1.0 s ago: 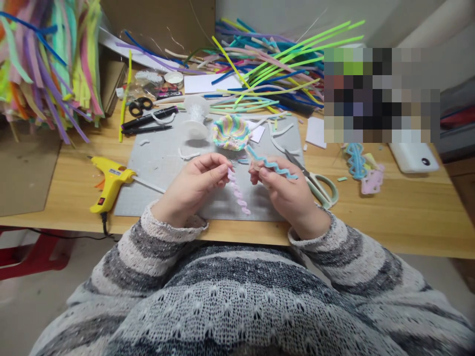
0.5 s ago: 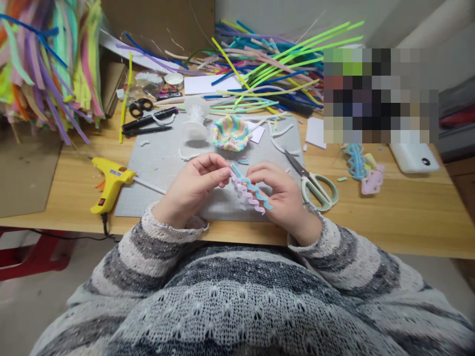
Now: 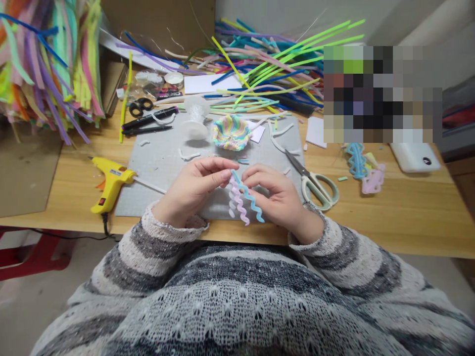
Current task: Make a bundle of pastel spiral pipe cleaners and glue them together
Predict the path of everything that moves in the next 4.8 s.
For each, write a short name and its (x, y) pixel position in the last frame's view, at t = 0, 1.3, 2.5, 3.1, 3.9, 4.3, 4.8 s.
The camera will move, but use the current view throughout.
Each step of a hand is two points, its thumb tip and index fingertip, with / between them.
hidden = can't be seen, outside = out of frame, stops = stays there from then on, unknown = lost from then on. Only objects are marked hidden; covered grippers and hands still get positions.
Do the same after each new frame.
pink and lavender spiral pipe cleaner bunch: (237, 202) (251, 204) (248, 207) (252, 200) (243, 195) (254, 187) (266, 177)
blue spiral pipe cleaner: (249, 196) (260, 196) hidden hidden (237, 202) (237, 205) (228, 204)
left hand: (235, 174)/(237, 168) (237, 182)/(233, 178) (248, 182)/(237, 187) (244, 186)/(238, 186) (241, 181)/(236, 180) (243, 183)/(239, 181) (230, 186)/(224, 187)
right hand: (243, 192)/(242, 196) (247, 194)/(250, 199) (237, 194)/(239, 196) (247, 188)/(245, 185) (244, 192)/(244, 186) (239, 195)/(241, 193) (263, 166)/(263, 162)

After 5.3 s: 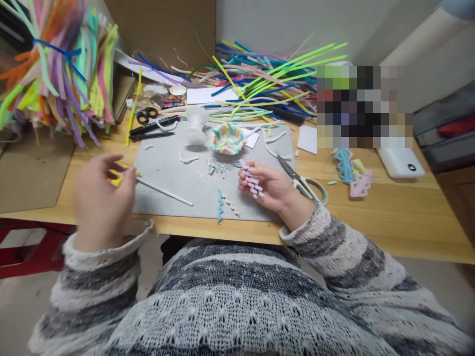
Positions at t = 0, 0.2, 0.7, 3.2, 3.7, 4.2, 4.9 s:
yellow hot glue gun: (119, 179) (118, 178) (81, 166) (190, 200) (189, 203) (110, 175) (121, 178)
pink and lavender spiral pipe cleaner bunch: (252, 182) (249, 185) (248, 186) (244, 196) (243, 196) (246, 192) (246, 188)
left hand: (142, 169)/(128, 159) (136, 189)/(109, 175) (92, 172)/(103, 171) (187, 207)/(201, 215) (184, 209)/(199, 217) (129, 189)/(116, 196) (225, 205)/(226, 195)
right hand: (247, 171)/(248, 169) (245, 174)/(246, 171) (245, 177)/(245, 173) (241, 184)/(241, 184) (239, 184)/(241, 183) (241, 179)/(243, 178) (240, 176)/(243, 175)

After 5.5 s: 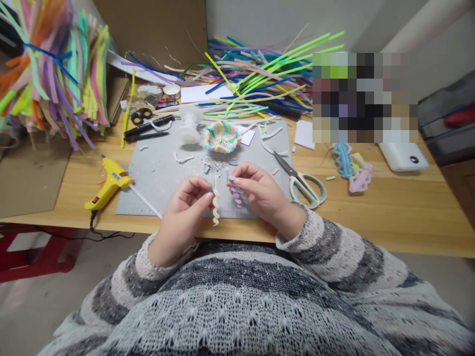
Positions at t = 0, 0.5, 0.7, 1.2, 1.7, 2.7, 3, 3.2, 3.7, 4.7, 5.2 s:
pink and lavender spiral pipe cleaner bunch: (237, 193) (234, 195) (234, 195) (230, 197) (230, 201) (232, 203) (232, 205) (232, 206) (223, 204) (228, 214) (233, 218)
cream spiral pipe cleaner: (216, 203) (213, 185) (212, 185) (215, 202) (221, 206) (223, 209) (220, 210) (218, 209) (216, 214) (214, 222) (221, 223)
left hand: (215, 194)/(209, 189) (217, 183)/(213, 186) (218, 188)/(214, 189) (222, 187)/(218, 189) (223, 186)/(222, 191) (226, 188)/(226, 193) (226, 189)/(226, 193) (224, 189)/(222, 190) (224, 199)/(221, 196) (223, 203)/(220, 203) (225, 206)/(224, 206)
right hand: (233, 180)/(235, 178) (233, 186)/(235, 182) (233, 192)/(236, 190) (231, 197)/(232, 196) (229, 194)/(233, 191) (228, 198)/(231, 196) (228, 199)/(231, 198) (228, 199)/(231, 200) (227, 207)/(227, 208) (227, 210)/(225, 207) (223, 210)/(220, 206)

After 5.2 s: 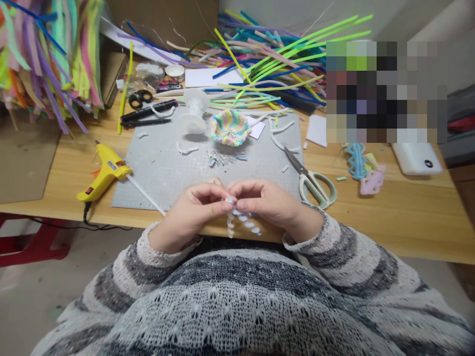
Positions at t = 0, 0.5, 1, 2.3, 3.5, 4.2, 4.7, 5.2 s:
pink and lavender spiral pipe cleaner bunch: (244, 219) (242, 220) (238, 210) (228, 211) (234, 204) (234, 195) (226, 177) (223, 174)
blue spiral pipe cleaner: hidden hidden hidden (245, 205) (239, 185) (226, 178) (224, 167) (228, 159)
cream spiral pipe cleaner: (231, 223) (232, 223) hidden (242, 223) (234, 196) hidden hidden (225, 176)
left hand: (236, 205)/(234, 204) (240, 208)/(240, 205) (239, 203)/(233, 196) (225, 187)/(221, 193) (213, 185)/(212, 187) (211, 188)/(214, 188) (202, 174)/(201, 179) (204, 169)/(204, 176)
right hand: (233, 209)/(229, 205) (233, 213)/(230, 209) (230, 203)/(234, 202) (246, 172)/(238, 184) (239, 196)/(243, 186) (234, 196)/(233, 196) (242, 188)/(248, 172) (231, 195)/(231, 193)

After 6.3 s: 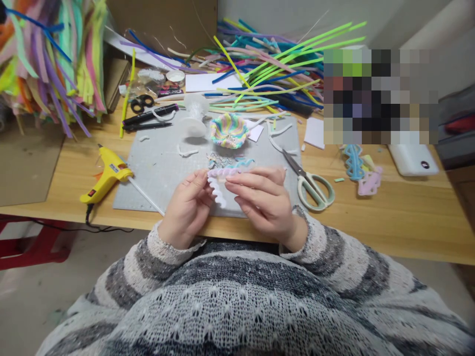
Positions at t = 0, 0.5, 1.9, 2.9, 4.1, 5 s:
pink and lavender spiral pipe cleaner bunch: (219, 179) (215, 173) (228, 203) (228, 208) (226, 207) (226, 211)
blue spiral pipe cleaner: (239, 164) (233, 164) (229, 195) (225, 199) (230, 187) (225, 184)
cream spiral pipe cleaner: (219, 167) (213, 160) (219, 184) (221, 190) (216, 187) (220, 190)
left hand: (209, 171)/(210, 175) (213, 172)/(209, 178) (221, 197)/(221, 195) (218, 200)/(220, 202) stops
right hand: (239, 200)/(224, 191) (235, 198)/(217, 185) (230, 194)/(229, 189) (231, 196)/(226, 192) (226, 198)/(225, 199) (225, 200)/(226, 200)

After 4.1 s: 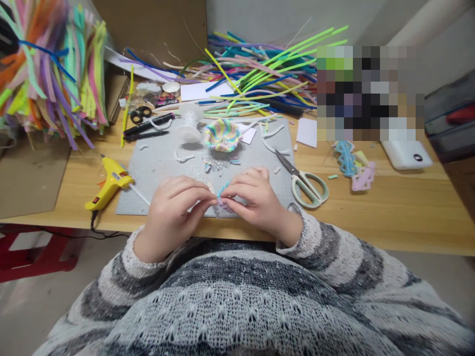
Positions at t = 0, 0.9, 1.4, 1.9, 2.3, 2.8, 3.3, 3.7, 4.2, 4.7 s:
pink and lavender spiral pipe cleaner bunch: (221, 208) (221, 212) (225, 213) (228, 218) (226, 219) (224, 214) (226, 215) (235, 220) (223, 203) (222, 202)
blue spiral pipe cleaner: (223, 189) (219, 186) (220, 202) (219, 203) (219, 203) (218, 203) (217, 206) (216, 208) stops
cream spiral pipe cleaner: (211, 189) (215, 192) (217, 193) hidden hidden hidden hidden (213, 225) (227, 222) (229, 219)
right hand: (220, 200)/(221, 200) (219, 202)/(221, 201) (222, 203)/(218, 200) (224, 204)/(220, 204) (224, 205)/(220, 206) (225, 206)/(221, 203) (225, 204)/(224, 205) (224, 211)/(226, 210) (224, 202)/(224, 201) (223, 204)/(225, 207)

